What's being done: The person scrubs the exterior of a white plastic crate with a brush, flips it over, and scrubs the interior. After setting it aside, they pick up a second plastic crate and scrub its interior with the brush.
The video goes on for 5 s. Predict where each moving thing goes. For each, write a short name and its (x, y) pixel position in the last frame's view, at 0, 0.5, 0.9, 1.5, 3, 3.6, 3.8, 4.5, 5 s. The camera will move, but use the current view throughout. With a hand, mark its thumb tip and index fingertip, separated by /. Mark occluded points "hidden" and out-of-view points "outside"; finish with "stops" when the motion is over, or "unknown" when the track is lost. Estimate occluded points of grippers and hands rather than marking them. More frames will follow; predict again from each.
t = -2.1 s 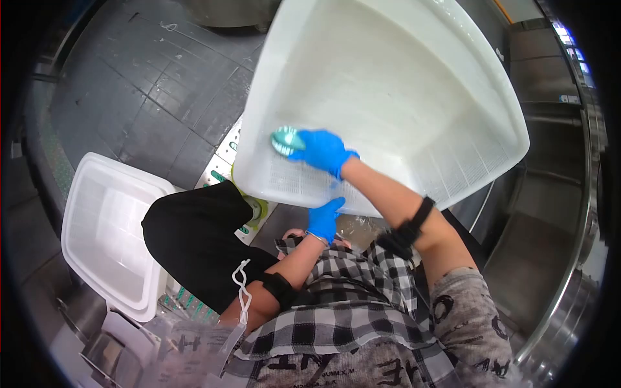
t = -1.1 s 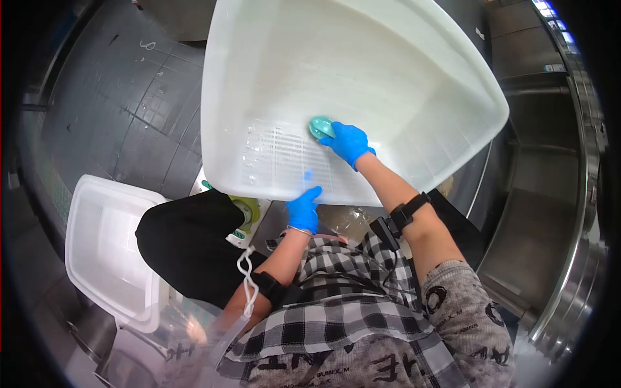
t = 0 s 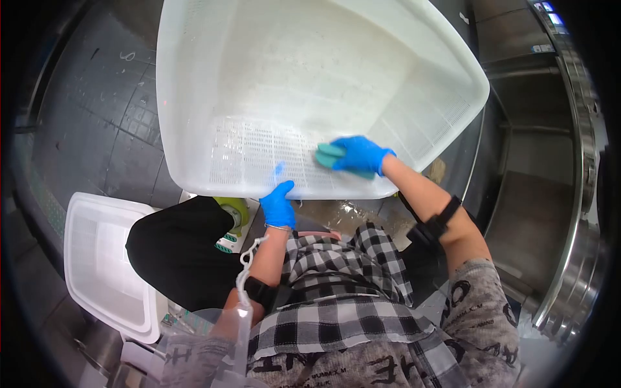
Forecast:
teal scrub brush: (340, 160) (338, 144) (346, 158) (365, 147) (385, 198) (316, 151) (311, 178) (297, 166) (259, 145)
left hand: (290, 182)/(278, 168) (290, 183)/(276, 168) (288, 181)/(274, 165) (285, 179)/(271, 163) (290, 176)/(278, 162) (278, 168)/(270, 158) (267, 167)/(267, 158) (263, 168)/(265, 159) (296, 182)/(284, 167)
right hand: (335, 167)/(331, 145) (330, 151)/(335, 131) (338, 162)/(342, 141) (353, 149)/(360, 139) (375, 197)/(385, 183) (310, 162)/(312, 141) (310, 190)/(305, 167) (295, 178)/(294, 153) (260, 160)/(255, 132)

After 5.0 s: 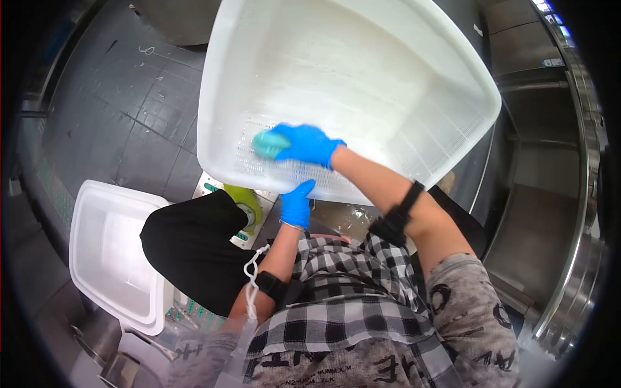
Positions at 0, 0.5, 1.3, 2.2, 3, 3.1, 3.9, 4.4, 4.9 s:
white perforated plastic crate: (337, 92) (352, 96) (327, 69) (418, 68) (378, 76) (384, 85) (395, 75) (400, 73) (400, 71)
teal scrub brush: (278, 145) (278, 115) (418, 199) (395, 196) (364, 190) (367, 193) (334, 121) (312, 129) (315, 145)
left hand: (311, 184)/(301, 168) (309, 185)/(299, 170) (255, 126)/(245, 109) (327, 13)/outside (290, 49)/(288, 34) (290, 53)/(289, 35) (283, 74)/(284, 54) (301, 74)/(301, 55) unknown
right hand: (278, 160)/(274, 133) (274, 124)/(275, 106) (417, 199)/(431, 184) (391, 195)/(404, 178) (360, 187)/(371, 169) (360, 193)/(370, 174) (329, 134)/(331, 114) (306, 138)/(311, 119) (311, 156)/(311, 135)

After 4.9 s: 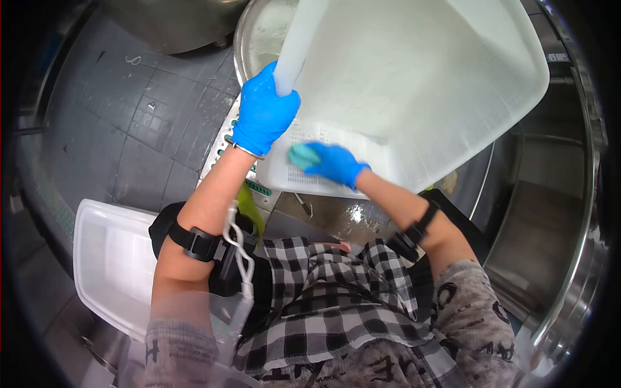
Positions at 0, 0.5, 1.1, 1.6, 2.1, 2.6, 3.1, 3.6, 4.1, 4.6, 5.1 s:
white perforated plastic crate: (400, 86) (400, 83) (394, 84) (386, 96) (387, 95) (389, 98) (386, 100) (384, 101) (386, 99) (385, 97) (384, 94)
teal scrub brush: (310, 158) (333, 182) (333, 143) (363, 183) (373, 187) (380, 177) (391, 154) (387, 149) (381, 146) (376, 153) (376, 160)
right hand: (306, 170)/(306, 147) (327, 189)/(327, 163) (322, 141)/(334, 131) (356, 186)/(361, 168) (364, 187)/(372, 173) (368, 176)/(378, 162) (382, 147)/(390, 145) (387, 137)/(391, 136) (374, 141)/(382, 128) (367, 153)/(375, 132) (367, 158)/(375, 139)

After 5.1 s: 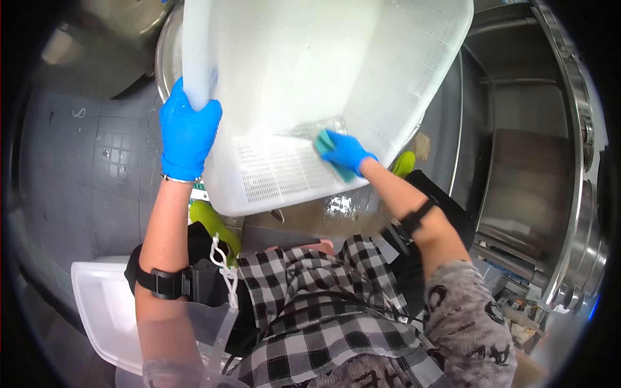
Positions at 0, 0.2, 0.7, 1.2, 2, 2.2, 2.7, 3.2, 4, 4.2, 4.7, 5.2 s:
white perforated plastic crate: (310, 87) (316, 88) (309, 90) (316, 57) (338, 69) (334, 88) (342, 127) (332, 121) (304, 105) (309, 99) (306, 93) (313, 99)
teal scrub brush: (333, 154) (354, 157) (367, 178) (354, 177) (370, 179) (372, 176) (361, 177) (350, 183) (306, 182) (287, 131) (293, 148) (284, 159)
left hand: (211, 98)/(202, 75) (226, 106)/(215, 82) (209, 103)/(201, 80) (197, 96)/(191, 74) outside outside (356, 43)/(364, 34) (161, 60)/(159, 28) (193, 147)/(186, 124) (204, 150)/(198, 132) (208, 152)/(200, 142) (221, 156)/(210, 143)
right hand: (322, 155)/(328, 131) (341, 156)/(350, 140) (356, 174)/(362, 152) (345, 177)/(351, 150) (369, 173)/(375, 146) (372, 169)/(378, 144) (359, 169)/(365, 145) (345, 176)/(350, 153) (302, 190)/(306, 164) (283, 145)/(286, 126) (282, 154)/(295, 142) (271, 170)/(283, 152)

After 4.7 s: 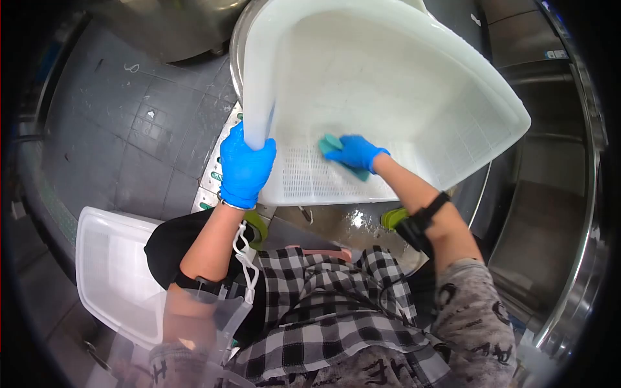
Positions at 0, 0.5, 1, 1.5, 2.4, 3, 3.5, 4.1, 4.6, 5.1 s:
white perforated plastic crate: (374, 109) (378, 116) (377, 118) (373, 114) (364, 111) (360, 109) (356, 109) (363, 118) (357, 108) (361, 106)
teal scrub brush: (340, 155) (329, 164) (301, 149) (323, 186) (371, 148) (387, 151) (387, 141) (394, 176) (380, 161) (346, 184)
left hand: (269, 140)/(262, 128) (279, 147)/(270, 132) (279, 142)/(272, 129) (282, 141)/(273, 122) (272, 141)/(259, 124) (263, 133)/(251, 115) (262, 133)/(250, 112) (266, 136)/(254, 115) (260, 125)/(250, 106) (266, 118)/(257, 98)
right hand: (329, 158)/(341, 149) (316, 172)/(329, 157) (290, 158)/(301, 150) (316, 193)/(325, 177) (358, 150)/(371, 145) (374, 154)/(386, 149) (387, 143)/(392, 140) (394, 186)/(389, 180) (372, 170)/(374, 158) (345, 195)/(342, 179)

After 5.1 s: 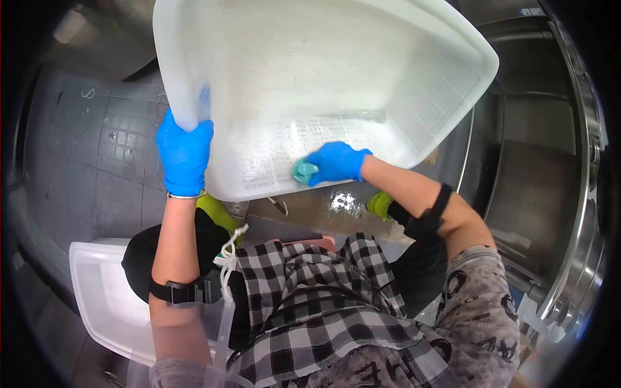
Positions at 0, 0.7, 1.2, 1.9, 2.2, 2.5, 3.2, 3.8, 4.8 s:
white perforated plastic crate: (310, 85) (315, 86) (311, 87) (317, 73) (327, 60) (321, 58) (331, 62) (337, 54) (338, 59)
teal scrub brush: (312, 171) (282, 145) (321, 164) (286, 81) (336, 73) (366, 71) (271, 31) (386, 22) (307, 45)
left hand: (207, 119)/(196, 99) (212, 120)/(199, 101) (206, 121)/(192, 99) (204, 115)/(189, 90) (211, 117)/(199, 91) (200, 123)/(189, 97) (223, 119)/(208, 92) (231, 118)/(215, 90) (236, 117)/(219, 85)
right hand: (312, 183)/(307, 166) (274, 159)/(277, 145) (316, 177)/(315, 162) (274, 95)/(275, 92) (319, 82)/(319, 75) (343, 81)/(342, 73) (243, 47)/(252, 39) (370, 18)/(371, 17) (277, 54)/(283, 47)

